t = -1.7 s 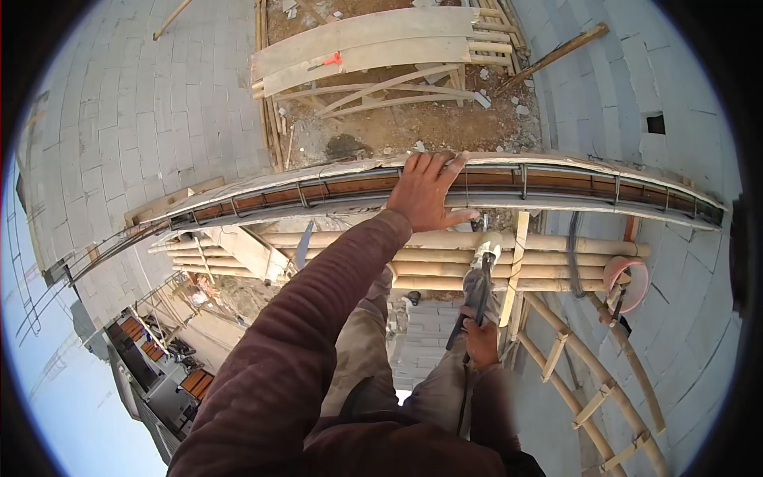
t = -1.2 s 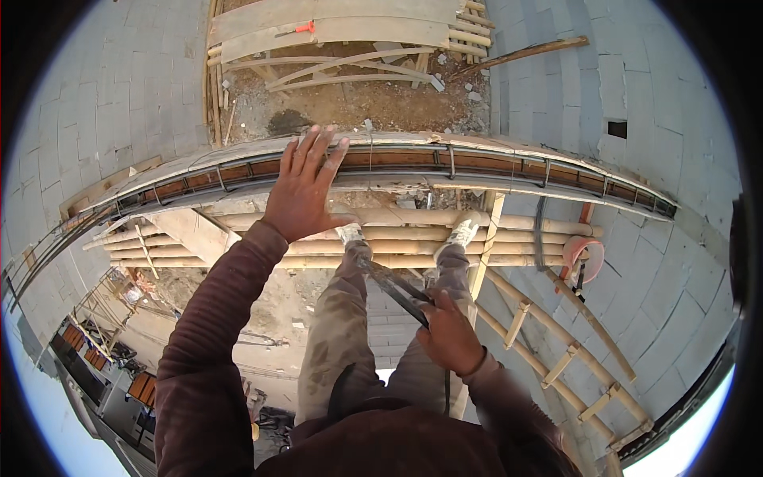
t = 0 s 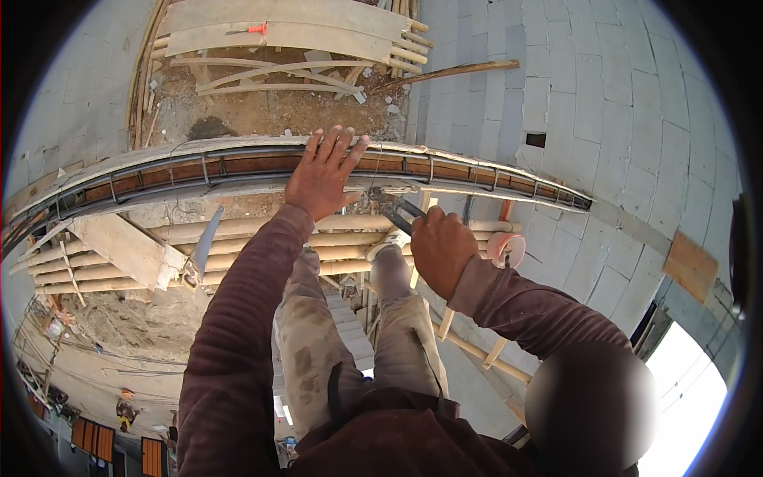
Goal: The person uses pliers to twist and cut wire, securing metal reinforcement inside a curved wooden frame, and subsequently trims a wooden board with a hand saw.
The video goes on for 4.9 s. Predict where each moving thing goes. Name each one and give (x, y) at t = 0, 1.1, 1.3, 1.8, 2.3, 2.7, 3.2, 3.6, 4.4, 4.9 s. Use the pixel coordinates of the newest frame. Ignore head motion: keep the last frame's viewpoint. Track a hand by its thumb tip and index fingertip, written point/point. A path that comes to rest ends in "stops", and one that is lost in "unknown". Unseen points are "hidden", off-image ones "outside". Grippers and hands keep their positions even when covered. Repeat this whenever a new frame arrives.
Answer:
long black-handled pliers: (404, 216) (394, 254) (391, 256) (385, 257) (381, 245) (373, 256) (384, 255) (383, 257) (385, 253) (396, 246)
left hand: (361, 194)/(365, 138) (359, 196)/(378, 144) (354, 196)/(376, 144) stops
right hand: (426, 241)/(434, 230) (384, 281)/(391, 284) (383, 283)/(383, 286) (399, 266)/(367, 274) (379, 271)/(400, 254) (370, 279)/(353, 291) (404, 262)/(369, 278) (390, 277)/(372, 274) (392, 271)/(373, 272) (408, 258)/(394, 279)

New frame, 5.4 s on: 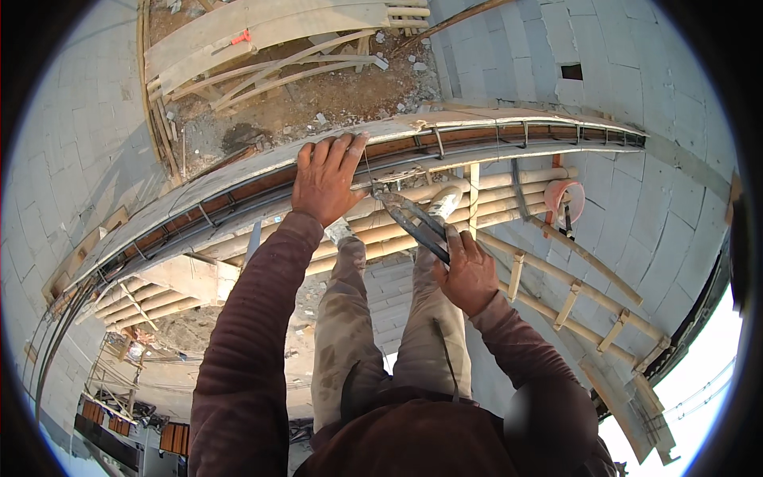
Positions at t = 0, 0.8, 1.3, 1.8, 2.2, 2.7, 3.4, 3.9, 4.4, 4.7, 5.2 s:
long black-handled pliers: (416, 223) (393, 253) (388, 252) (388, 252) (386, 241) (385, 228) (384, 257) (282, 302) (242, 295) stops
left hand: (361, 195)/(363, 136) (356, 192)/(362, 135) (355, 194)/(356, 132) (360, 194)/(358, 132) (366, 156)/(348, 134) (366, 150)/(345, 135) (366, 151)/(348, 131) (197, 258)/(158, 219) (209, 240)/(175, 196) stops
right hand: (439, 262)/(452, 228) (393, 275)/(380, 296) (380, 288)/(382, 288) (386, 285)/(379, 281) (387, 278)/(402, 234) (391, 268)/(397, 249) (394, 297)/(389, 276) (303, 347)/(290, 325) (251, 330)/(241, 307) (247, 330)/(237, 310) (248, 325)/(237, 302)

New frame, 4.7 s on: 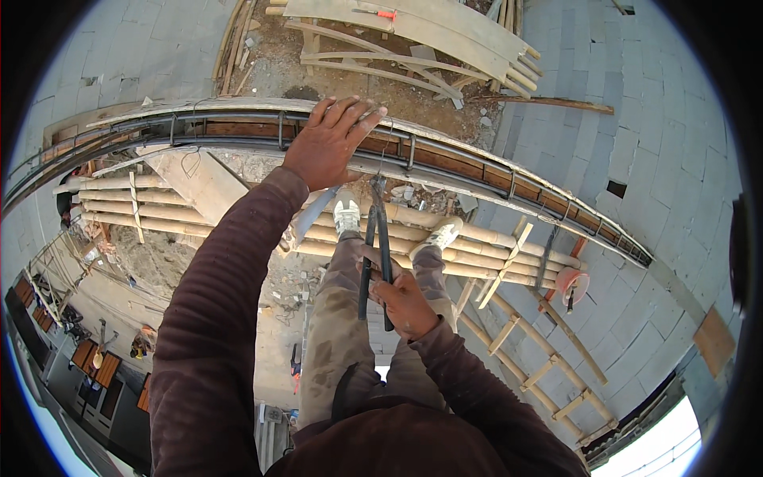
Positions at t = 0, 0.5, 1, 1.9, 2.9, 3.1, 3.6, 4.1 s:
left hand: (363, 172)/(383, 109) (362, 173)/(383, 110) (360, 167)/(383, 111) (355, 162)/(393, 120) stops
right hand: (372, 289)/(357, 263) (376, 284)/(365, 254) (374, 270)/(366, 271) (402, 259)/(390, 276) (382, 278)/(357, 288) (343, 276)/(345, 283) (389, 249)/(355, 253) (338, 273)/(346, 274)

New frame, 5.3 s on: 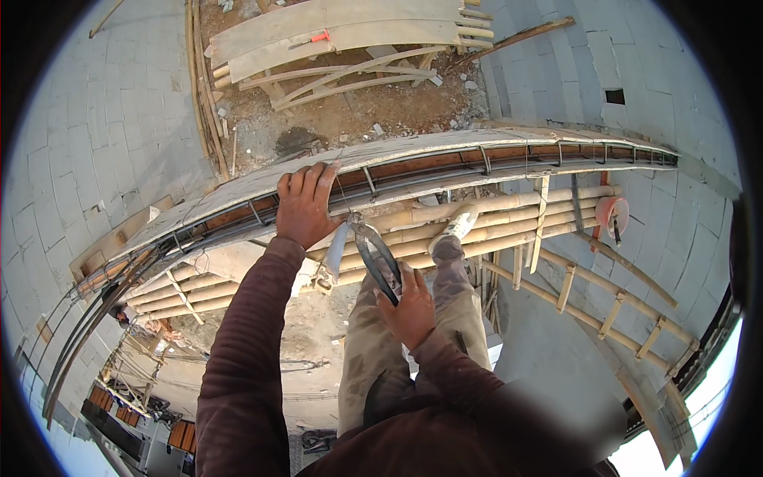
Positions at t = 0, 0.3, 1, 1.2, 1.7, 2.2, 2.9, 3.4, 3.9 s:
long black-handled pliers: (378, 260) (370, 271) (359, 275) (358, 279) (366, 265) (366, 278) (384, 272) (385, 266) (410, 288)
left hand: (341, 219)/(335, 163) (342, 218)/(335, 163) (339, 214)/(335, 162) (332, 210)/(329, 161) (335, 211)/(332, 158) (338, 212)/(333, 158) (269, 216)/(285, 201) (256, 204)/(273, 177) (276, 191)/(275, 181)
right hand: (378, 293)/(404, 261) (374, 289)/(367, 285) (339, 301)/(350, 313) (338, 304)/(351, 311) (364, 296)/(377, 278) (376, 283)/(337, 289) (389, 303)/(382, 285) (391, 300)/(384, 286) (417, 316)/(411, 300)

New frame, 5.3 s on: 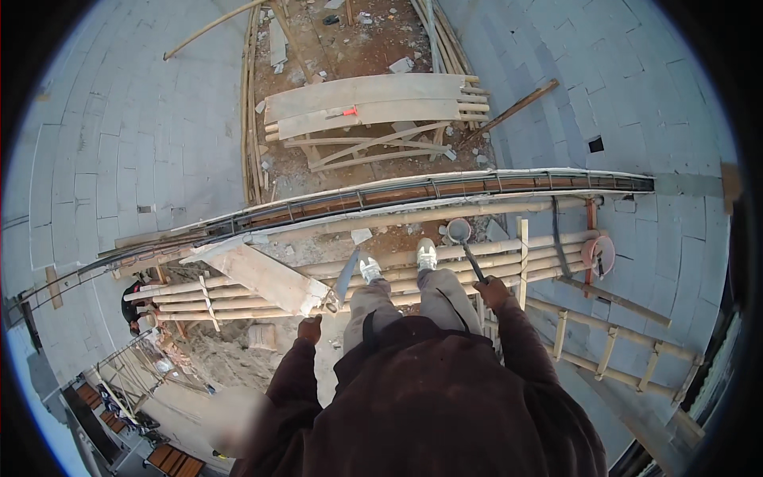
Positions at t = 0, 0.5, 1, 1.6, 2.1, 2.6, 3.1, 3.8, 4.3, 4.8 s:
long black-handled pliers: (473, 265) (484, 265) (494, 264) (461, 251) (473, 248) (437, 245) (338, 220) (297, 195) (295, 196) (305, 194)
left hand: (318, 313)/(319, 323) (351, 256)/(343, 252) (293, 291)/(292, 296) (330, 335)/(331, 338) (298, 331)/(302, 334) (252, 306)/(248, 305) (243, 255)/(238, 239) (250, 239)/(250, 226) stops
right hand: (472, 284)/(480, 294) (471, 358)/(474, 353) (488, 290)/(493, 290) (465, 272)/(470, 270) (473, 261)/(480, 268) (435, 260)/(443, 270) (331, 248)/(346, 234) (299, 220)/(311, 208) (298, 222)/(308, 210) (305, 218)/(313, 208)

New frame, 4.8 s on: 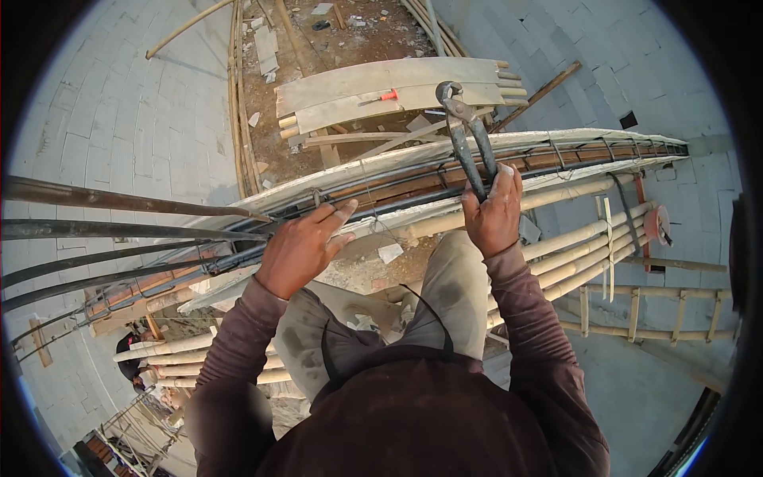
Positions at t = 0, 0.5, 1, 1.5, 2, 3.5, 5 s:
long black-handled pliers: (470, 143) (516, 166) (527, 235) (515, 238) (501, 195) (463, 197) (439, 214)
left hand: (348, 240)/(353, 200) (351, 231)/(354, 197) (348, 228)/(352, 193) (351, 228)/(354, 195) stops
right hand: (466, 189)/(492, 167) (537, 216)/(547, 203) (576, 267)/(578, 253) (579, 284)/(573, 252) (566, 223)/(561, 197) (537, 219)/(529, 178) (508, 251)/(513, 234)

